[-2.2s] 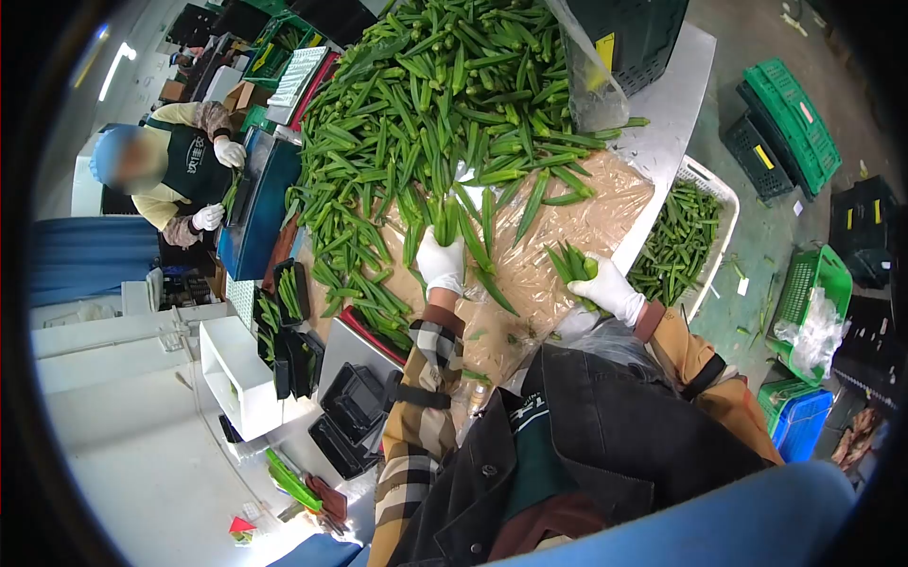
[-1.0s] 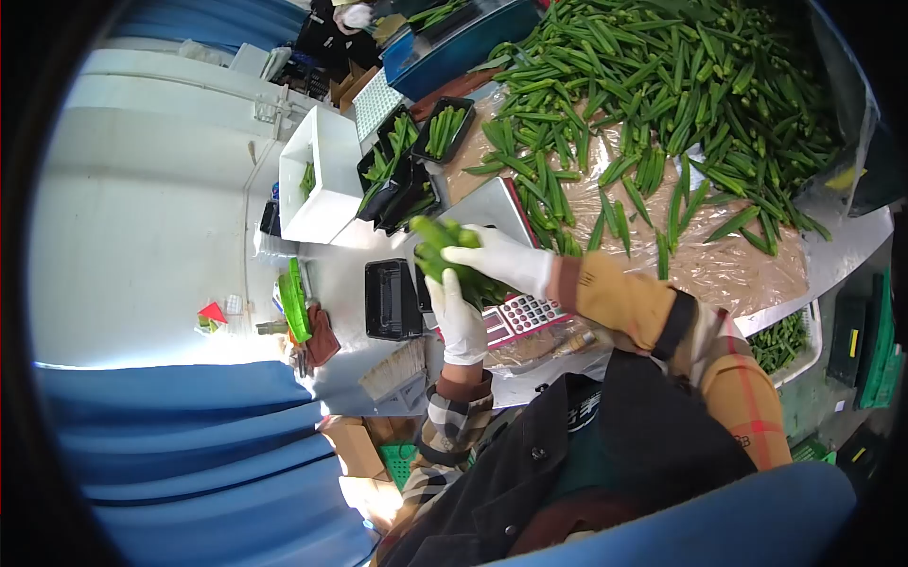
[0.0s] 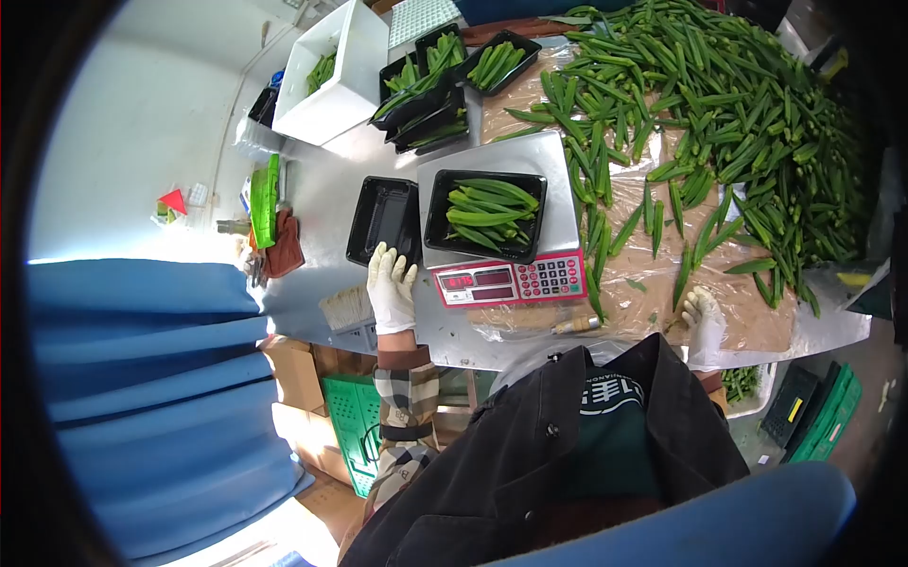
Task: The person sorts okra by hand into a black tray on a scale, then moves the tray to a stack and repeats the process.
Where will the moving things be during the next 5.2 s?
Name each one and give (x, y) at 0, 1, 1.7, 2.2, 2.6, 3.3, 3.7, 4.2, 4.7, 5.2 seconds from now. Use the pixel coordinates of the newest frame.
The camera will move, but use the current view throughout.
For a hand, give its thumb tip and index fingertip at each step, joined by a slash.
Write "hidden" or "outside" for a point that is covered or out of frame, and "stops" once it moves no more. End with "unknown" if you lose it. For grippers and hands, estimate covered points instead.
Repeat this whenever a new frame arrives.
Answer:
black plastic tray: (485, 214) (498, 50) (495, 56) stops
black plastic tray: (384, 221) (384, 221) (386, 222) (390, 219) (355, 215) (449, 211) stops
bunch of green okra: (490, 214) (497, 48) (493, 56) stops
bunch of green okra: hidden hidden (654, 216) (647, 194) (704, 251) (714, 227) (745, 249) (755, 251) (737, 227) (726, 223)
left hand: (385, 255)/(382, 243) (482, 87)/(474, 88) (396, 236)/(394, 243) (382, 233)/(384, 229) (364, 231)/(369, 230) (621, 242)/(624, 221) (640, 214)/(641, 202) (664, 189)/(660, 169) (680, 217)/(693, 204) (706, 212)/(697, 182)
right hand: (704, 296)/(698, 288) (701, 284)/(697, 277) (658, 234)/(669, 217) (644, 206)/(654, 199) (700, 257)/(706, 245) (704, 241)/(718, 232) (739, 264)/(746, 256) (746, 258)/(768, 262) (729, 237)/(753, 235) (724, 229)/(736, 222)

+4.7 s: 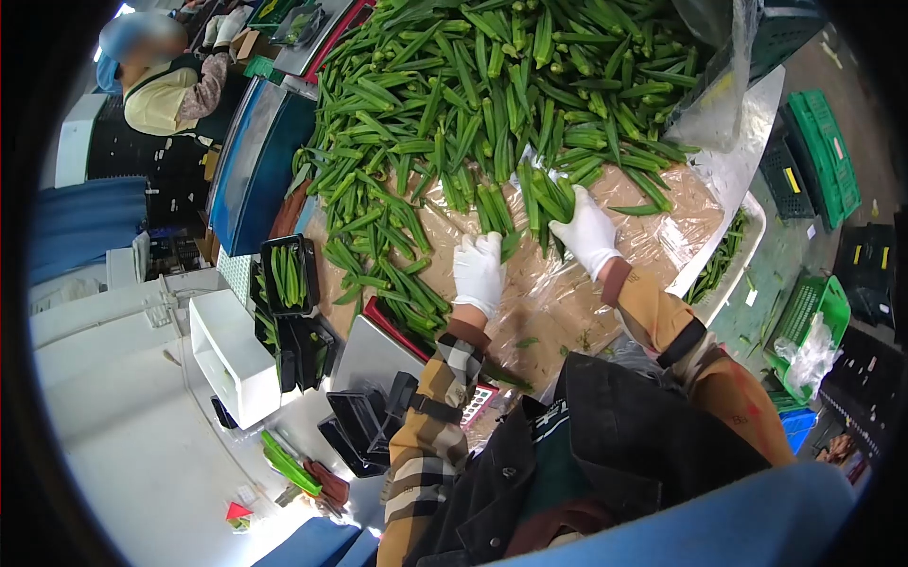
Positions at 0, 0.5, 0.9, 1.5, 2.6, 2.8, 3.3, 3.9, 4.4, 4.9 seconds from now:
black plastic tray: (363, 424) (363, 424) (363, 424) (363, 424) (363, 424) (363, 424) (363, 424) (363, 424) (379, 410) (386, 408)
bunch of green okra: (555, 201) (541, 213) (525, 308) (421, 416) (346, 448) (346, 458) (365, 428) (365, 428) (377, 413) (386, 410)
green okra pod: hidden hidden hidden hidden (349, 438) (372, 429) hidden hidden hidden hidden
left hand: (498, 263)/(495, 242) (515, 227)/(483, 213) (490, 313)/(514, 291) (388, 421)/(405, 394) (351, 456)/(347, 439) (359, 461)/(346, 442) (352, 442)/(327, 436) (360, 477)/(350, 471) (384, 443)/(366, 433) (363, 475)/(356, 468)
right hand: (555, 224)/(578, 185) (539, 231)/(550, 197) (547, 303)/(527, 275) (432, 412)/(411, 393) (368, 460)/(369, 450) (393, 448)/(394, 443) (718, 270)/(710, 256) (507, 388)/(506, 371) (456, 396)/(447, 384) (485, 391)/(475, 379)

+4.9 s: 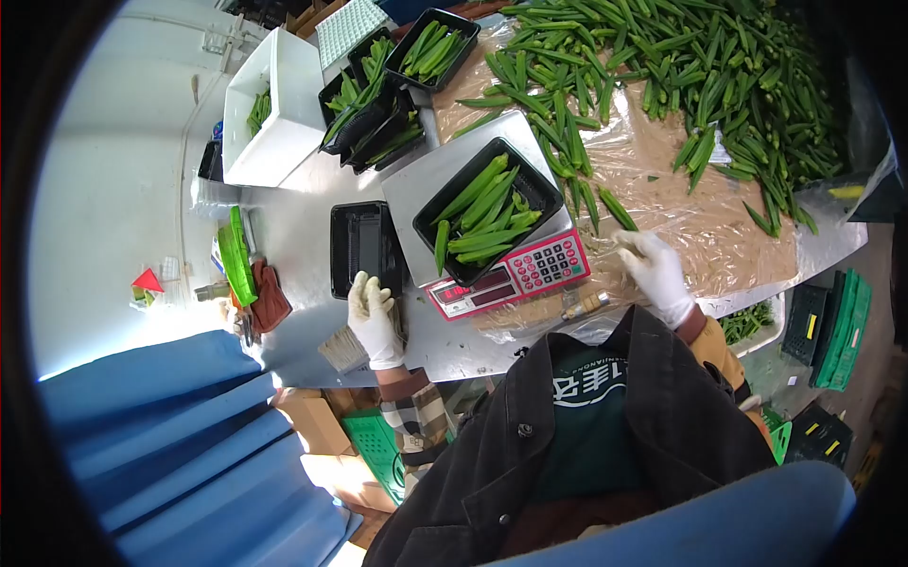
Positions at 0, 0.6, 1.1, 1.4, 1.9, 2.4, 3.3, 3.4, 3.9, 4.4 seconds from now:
black plastic tray: (487, 211) (491, 208) (493, 195) (464, 83) (412, 57) (437, 42) (418, 55) outside stops
black plastic tray: (366, 248) (366, 248) (366, 248) (366, 248) (366, 248) (366, 248) (366, 248) (366, 248) (365, 249) (324, 260)
bunch of green okra: (485, 214) (492, 209) (494, 196) (467, 84) (414, 55) (435, 42) (414, 58) outside stops
left hand: (373, 284)/(363, 273) (459, 257)/(455, 223) (448, 231)/(451, 214) (434, 115)/(440, 104) (384, 72)/(389, 66) (402, 43)/(393, 46) (383, 50)/(372, 43) (376, 59)/(364, 46) (376, 276)/(377, 273) (337, 279)/(345, 279)
right hand: (624, 252)/(621, 235) (652, 267)/(649, 254) (652, 263)/(651, 252) (662, 250)/(660, 240) (676, 243)/(675, 234) (674, 240)/(673, 234) (674, 240)/(673, 234) (674, 240)/(674, 232) (650, 238)/(648, 230) (646, 237)/(646, 230)

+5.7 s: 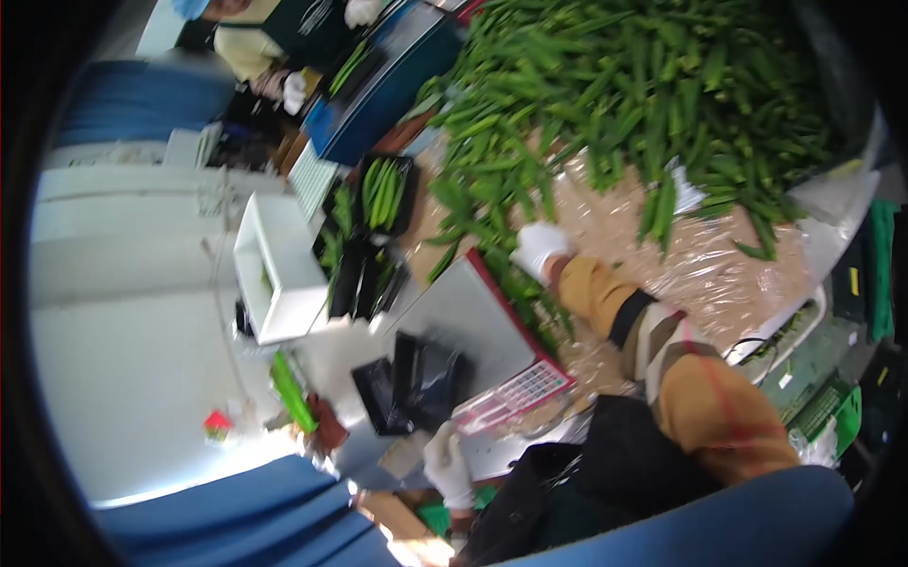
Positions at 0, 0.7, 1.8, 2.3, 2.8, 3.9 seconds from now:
long green okra pod: hidden hidden hidden hidden (622, 323) (623, 346)
left hand: (455, 438)/(448, 428) (524, 226)/(514, 201) (664, 202)/(643, 167) (653, 355)/(668, 319) (621, 395)/(631, 353) (622, 360)/(633, 352)
right hand: (515, 255)/(527, 247) (779, 190)/(775, 168) (684, 185)/(683, 148) (718, 302)/(712, 276) (664, 305)/(643, 282) (701, 322)/(698, 304)

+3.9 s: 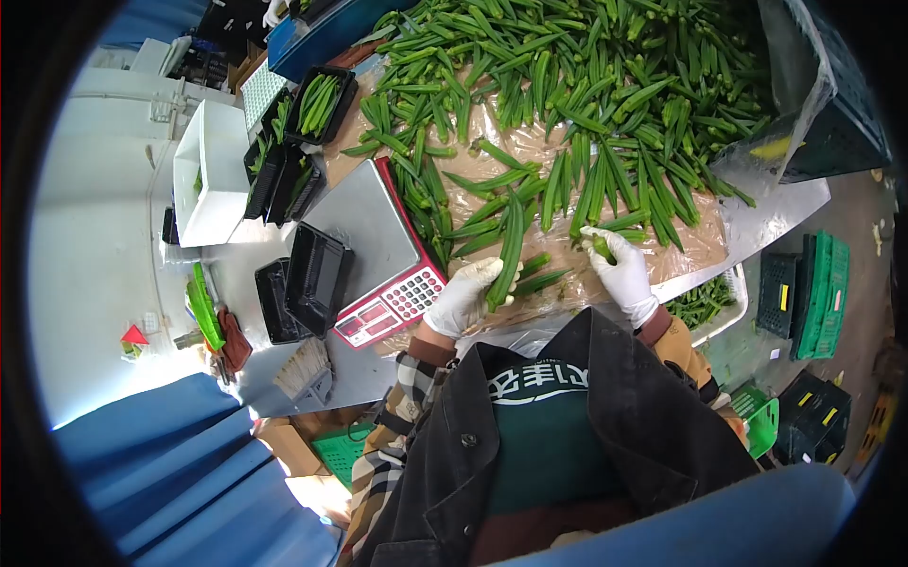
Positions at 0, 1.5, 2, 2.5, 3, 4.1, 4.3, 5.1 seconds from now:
long green okra pod: (506, 255) (321, 284) (321, 284) (321, 284) (321, 284) hidden hidden hidden
bunch of green okra: (536, 276) (522, 277) (543, 269) (560, 210) (562, 245) (318, 284) stops
left hand: (501, 264)/(516, 263) (482, 295)/(478, 278) (529, 282)/(528, 256) (529, 222)/(524, 199) (562, 261)/(558, 228) (283, 319)/(268, 294) (277, 343)/(268, 329) (293, 315)/(266, 304)
right hand: (592, 248)/(591, 230) (555, 291)/(546, 276) (621, 245)/(620, 223) (592, 211)/(613, 202) (566, 241)/(556, 233) (432, 251)/(418, 251) (551, 260)/(539, 257) (548, 274)/(543, 272)

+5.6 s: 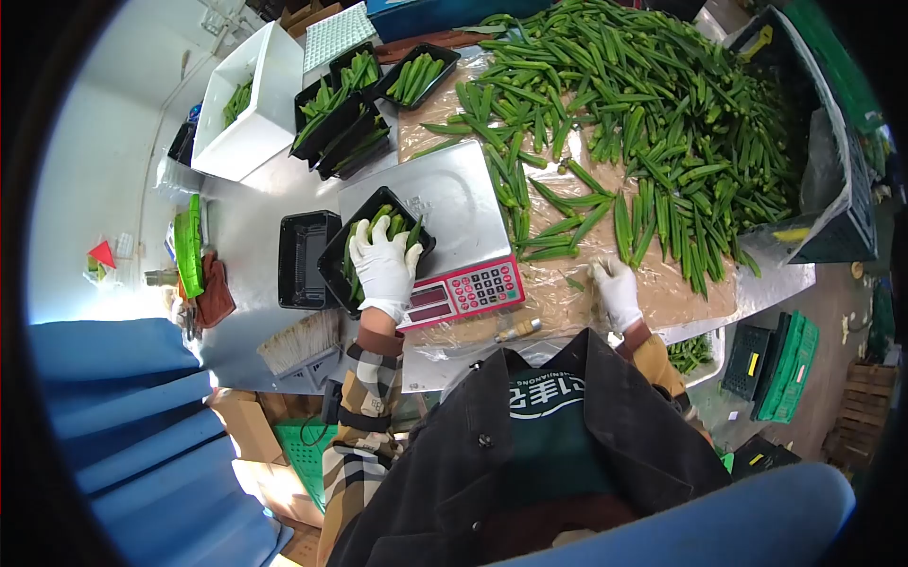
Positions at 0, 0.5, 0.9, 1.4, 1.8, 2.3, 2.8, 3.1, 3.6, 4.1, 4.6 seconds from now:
black plastic tray: (376, 251) (365, 256) (412, 233) (422, 222) (423, 221) (442, 188) (417, 66) stops
black plastic tray: (306, 259) (306, 259) (306, 259) (306, 259) (306, 259) (306, 259) (306, 259) (306, 259) (313, 259) (394, 226) (427, 225)
bunch of green okra: (377, 241) (370, 244) (409, 227) (424, 219) (425, 221) (442, 188) (416, 66) stops
left hand: (416, 249)/(404, 236) (396, 258)/(389, 238) (455, 233)/(449, 219) (446, 225)/(448, 211) (341, 261)/(335, 249) (375, 187)/(380, 188) (407, 104)/(403, 109) (389, 110)/(391, 105) (324, 269)/(325, 266) (394, 264)/(392, 254) (556, 225)/(565, 208)
right hand: (593, 265)/(591, 261) (576, 234)/(577, 224) (582, 232)/(586, 221) (533, 225)/(527, 207) (504, 244)/(497, 223) (582, 282)/(579, 275) (607, 269)/(603, 262) (602, 269)/(599, 262) (589, 190)/(595, 176) (593, 204)/(587, 191) (661, 217)/(674, 207)

